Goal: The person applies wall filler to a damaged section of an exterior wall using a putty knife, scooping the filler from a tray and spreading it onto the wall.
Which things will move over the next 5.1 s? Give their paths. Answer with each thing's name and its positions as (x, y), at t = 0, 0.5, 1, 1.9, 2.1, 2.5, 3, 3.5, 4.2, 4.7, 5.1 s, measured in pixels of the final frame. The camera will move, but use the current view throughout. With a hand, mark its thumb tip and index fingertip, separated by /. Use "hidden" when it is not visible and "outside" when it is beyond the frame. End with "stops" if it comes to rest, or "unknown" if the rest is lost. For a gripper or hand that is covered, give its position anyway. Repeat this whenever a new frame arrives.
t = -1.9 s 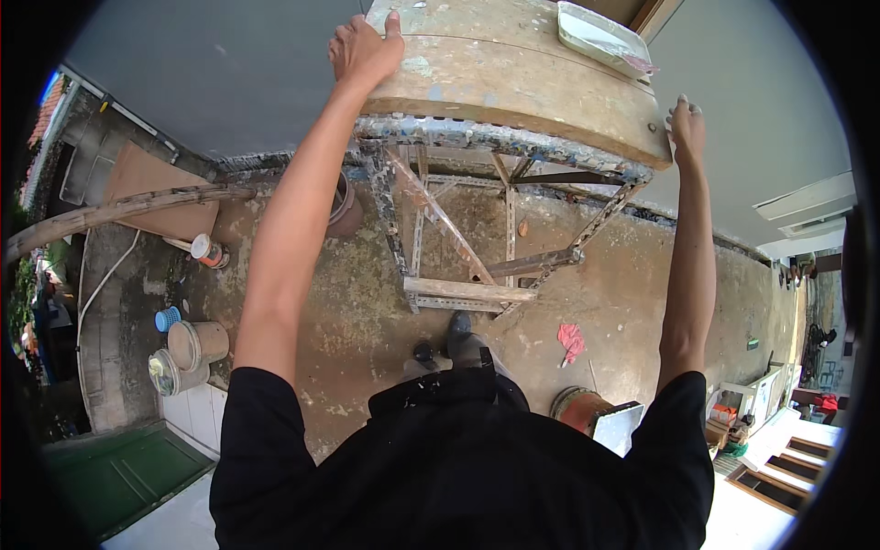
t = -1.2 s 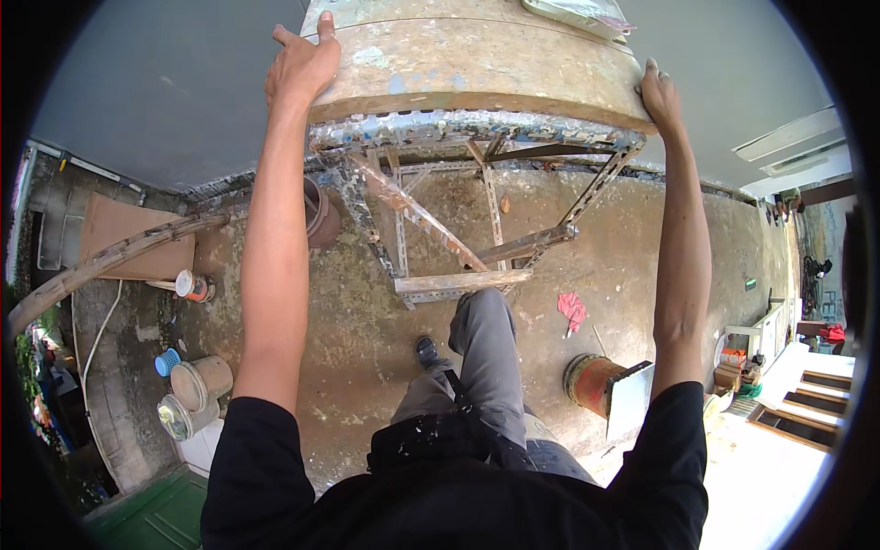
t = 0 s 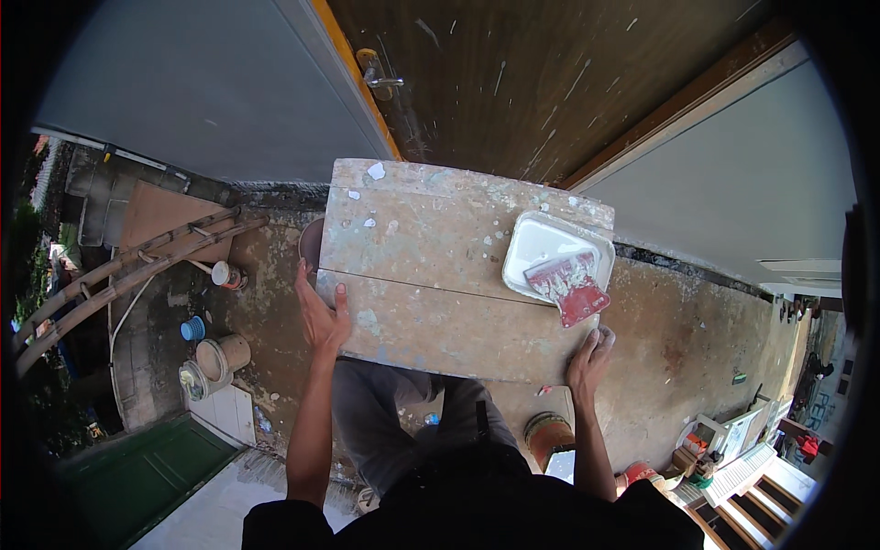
white plastic filler tray: (557, 260) (557, 260) (557, 260) (557, 260) (557, 260) (557, 260) (483, 307) (467, 298) (460, 298) stops
red putty knife: (569, 286) (569, 286) (569, 286) (569, 286) (569, 286) (569, 286) (493, 315) (477, 308) (471, 309) stops
left hand: (344, 283)/(300, 262) (374, 332)/(325, 311) (396, 352)/(341, 324) (383, 356)/(327, 332) (379, 350)/(323, 327) (379, 357)/(322, 334) (391, 361)/(337, 330) (404, 350)/(353, 315) (420, 329)/(394, 300) (425, 314)/(418, 305) (428, 322)/(422, 309)
right hand: (598, 330)/(601, 325) (591, 354)/(591, 347) (549, 331)/(552, 320) (519, 314)/(518, 316) (518, 305)/(519, 309) (512, 296)/(509, 292) (520, 305)/(520, 308) (504, 298)/(503, 300) (495, 293)/(497, 297) (488, 299)/(487, 299) (497, 292)/(490, 287)

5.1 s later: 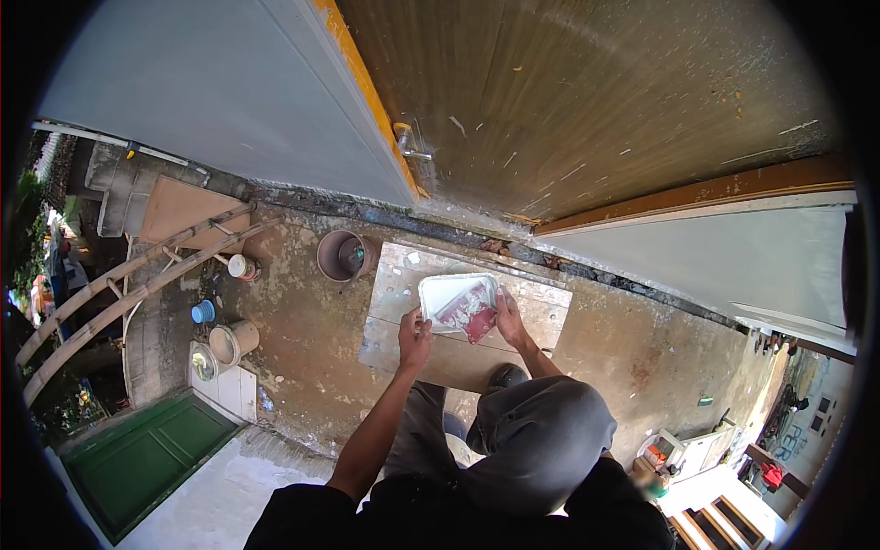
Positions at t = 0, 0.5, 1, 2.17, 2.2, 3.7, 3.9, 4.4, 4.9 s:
white plastic filler tray: (458, 302) (465, 300) (485, 289) hidden hidden (368, 55) (332, 25) hidden hidden
red putty knife: (470, 313) (478, 311) (496, 303) hidden hidden (426, 80) (421, 54) hidden hidden
left hand: (427, 323)/(422, 309) (419, 325)/(416, 307) (424, 371)/(370, 332) (422, 396)/(371, 359) (422, 395)/(371, 359) (413, 326)/(401, 325) (355, 273)/(407, 258) (140, 229)/(381, 93) unknown
right hand: (497, 292)/(489, 287) (508, 288)/(494, 285) (531, 279)/(513, 278) unknown

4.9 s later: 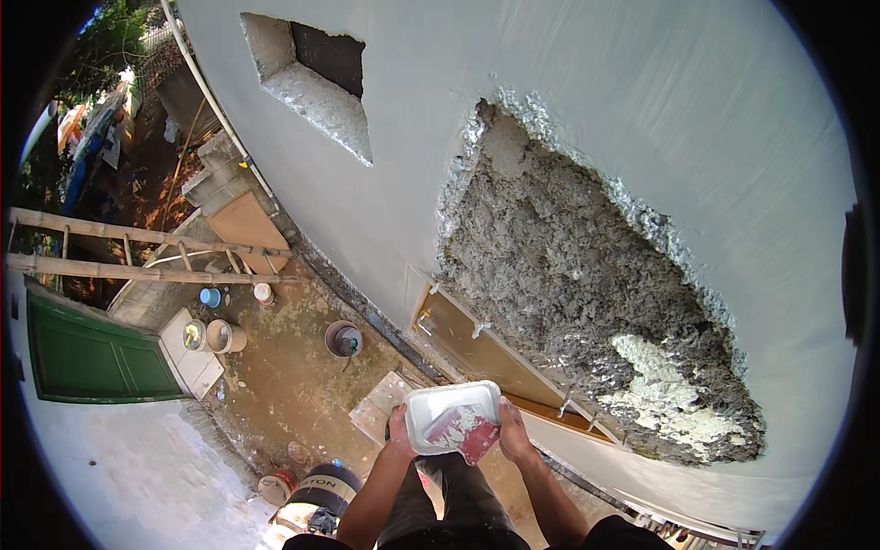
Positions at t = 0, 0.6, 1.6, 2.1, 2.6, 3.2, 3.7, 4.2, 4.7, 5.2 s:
white plastic filler tray: (452, 417) (484, 412) (521, 429) (529, 428) (538, 423) (549, 428) (556, 428) stops
red putty knife: (466, 432) (497, 432) (559, 451) (563, 450) (563, 446) (561, 449) (564, 448) (564, 445) (569, 453) (598, 464)
left hand: (399, 403)/(435, 393) (429, 398)/(471, 382) (472, 419)/(521, 395) (481, 423)/(526, 397) (493, 411)/(531, 393) (512, 412)/(544, 397) (520, 415)/(552, 399) (521, 414)/(551, 399) (526, 414)/(560, 399) (525, 411)/(563, 396)
right hand: (499, 403)/(486, 398) (517, 445)/(524, 432) (570, 462)/(565, 454) (568, 455)/(566, 449) (570, 457)/(569, 450) (564, 458)/(564, 447) (564, 454)/(566, 445) (562, 454)/(566, 443) (567, 467)/(569, 455) (601, 469)/(599, 458)

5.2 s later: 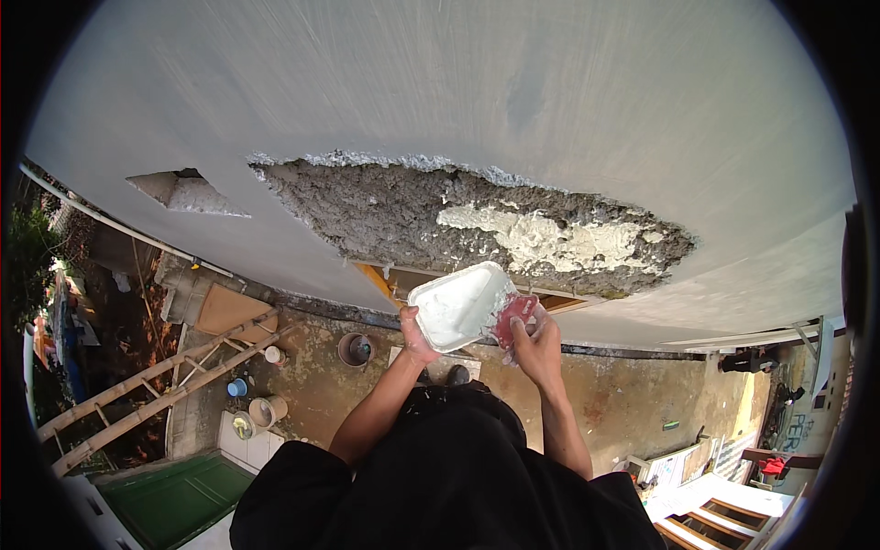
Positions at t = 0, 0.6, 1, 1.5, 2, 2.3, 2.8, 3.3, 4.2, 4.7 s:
white plastic filler tray: (461, 307) (457, 307) (457, 313) (463, 320) stops
red putty knife: (510, 318) (496, 321) (498, 320) (475, 317) (463, 326) (474, 318) (463, 336) (457, 335) (462, 325) (460, 343)
left hand: (414, 305)/(457, 281) (410, 308)/(451, 284) (412, 311)/(458, 285) (419, 317)/(464, 295) stops
right hand: (513, 321)/(510, 312) (499, 323)/(495, 318) (500, 324)/(498, 315) (499, 333)/(494, 318) (481, 343)/(459, 328) (497, 333)/(473, 322) (481, 348)/(463, 343) (481, 343)/(462, 341) (487, 336)/(470, 333) (484, 351)/(466, 351)

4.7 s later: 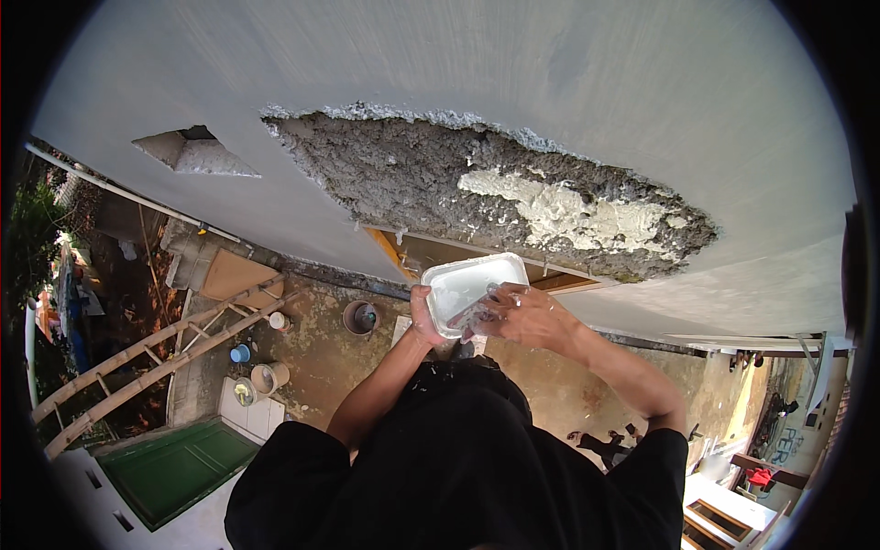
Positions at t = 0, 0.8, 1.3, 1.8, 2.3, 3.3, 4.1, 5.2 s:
red putty knife: (474, 315) (475, 306) (469, 303) (478, 310) (521, 277) (505, 314) (494, 297) (491, 303)
right hand: (498, 325)/(480, 323) (506, 315)/(486, 309) (491, 312)/(472, 304) (501, 318)/(481, 309) (537, 289)/(533, 283) (513, 315)/(511, 313) (498, 301)/(500, 296) (493, 309)/(493, 302)

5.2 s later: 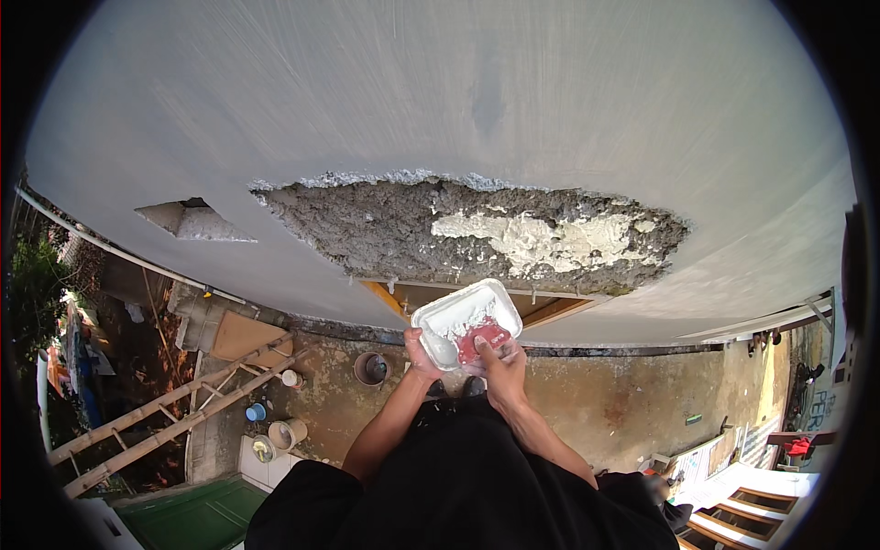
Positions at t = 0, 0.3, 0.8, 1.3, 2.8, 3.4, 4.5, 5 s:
red putty knife: (478, 335) (499, 337) (488, 351) (477, 339) (482, 338) (505, 340) (489, 327) (474, 326)
right hand: (480, 340)/(481, 334) (501, 339)/(502, 329) (488, 354)/(488, 350) (478, 341)/(480, 337) (484, 345)/(485, 337) (503, 345)/(505, 337) (493, 331)/(496, 321) (476, 328)/(478, 321)

